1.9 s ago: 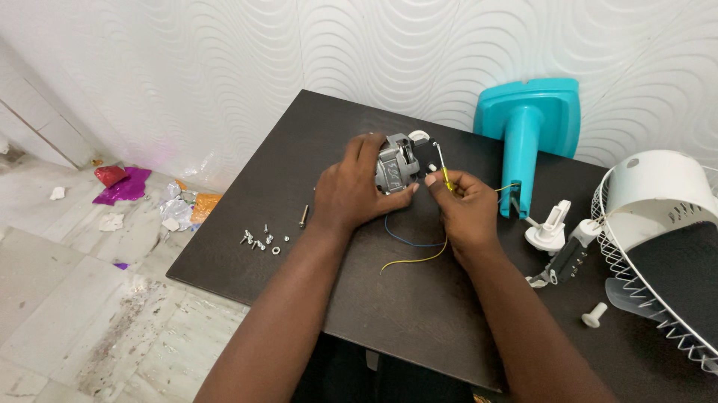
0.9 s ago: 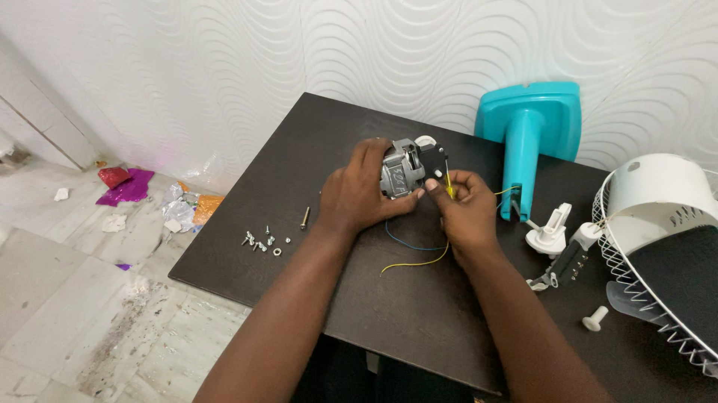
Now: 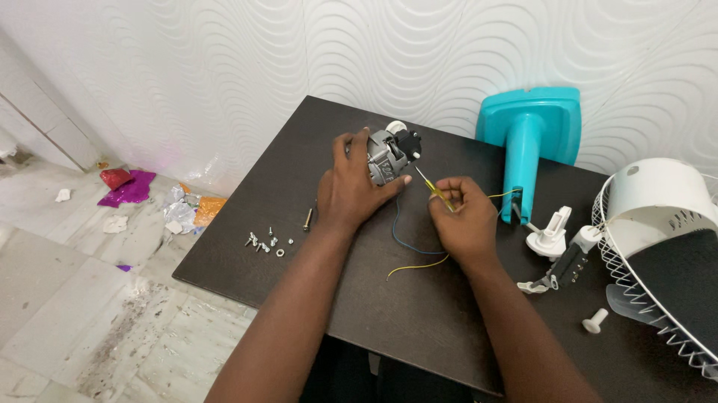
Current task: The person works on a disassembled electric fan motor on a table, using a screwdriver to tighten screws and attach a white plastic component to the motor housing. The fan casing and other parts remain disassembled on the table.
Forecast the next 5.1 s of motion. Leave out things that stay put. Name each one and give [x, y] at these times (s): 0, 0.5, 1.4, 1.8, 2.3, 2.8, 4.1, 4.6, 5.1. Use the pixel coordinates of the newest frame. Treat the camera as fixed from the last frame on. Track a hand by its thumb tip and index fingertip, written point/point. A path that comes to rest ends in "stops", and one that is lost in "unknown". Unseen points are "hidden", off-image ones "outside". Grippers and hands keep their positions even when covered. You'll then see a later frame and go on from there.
left hand: [408, 181]/[364, 131] [405, 170]/[361, 127] [393, 154]/[360, 129] stops

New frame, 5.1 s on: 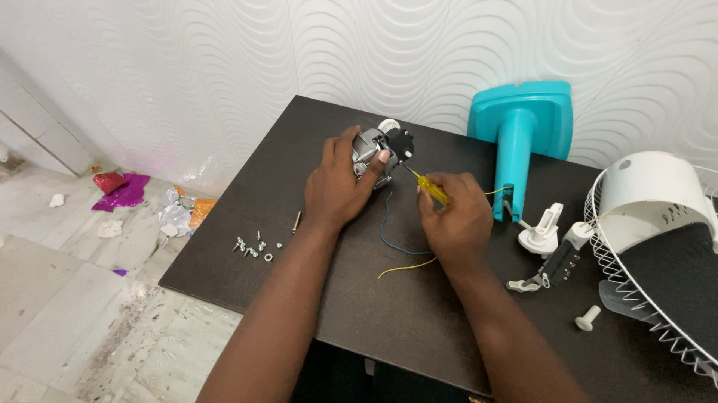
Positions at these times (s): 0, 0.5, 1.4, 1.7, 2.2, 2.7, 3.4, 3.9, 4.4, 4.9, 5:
right hand: [421, 190]/[431, 179] [420, 183]/[431, 199] [421, 183]/[434, 196] [419, 187]/[434, 198] [424, 192]/[436, 182] [420, 186]/[432, 193] [425, 186]/[437, 185] stops

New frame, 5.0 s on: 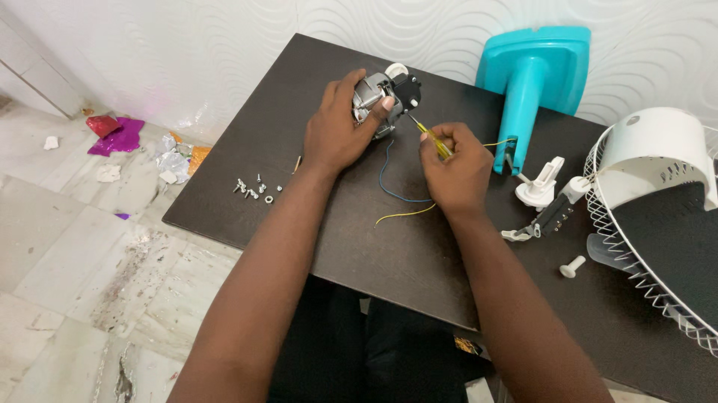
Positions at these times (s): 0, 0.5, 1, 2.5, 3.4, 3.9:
right hand: [424, 137]/[433, 134] [427, 136]/[436, 134] [428, 137]/[436, 136] [426, 142]/[437, 136] [426, 142]/[433, 158] [423, 142]/[436, 140]

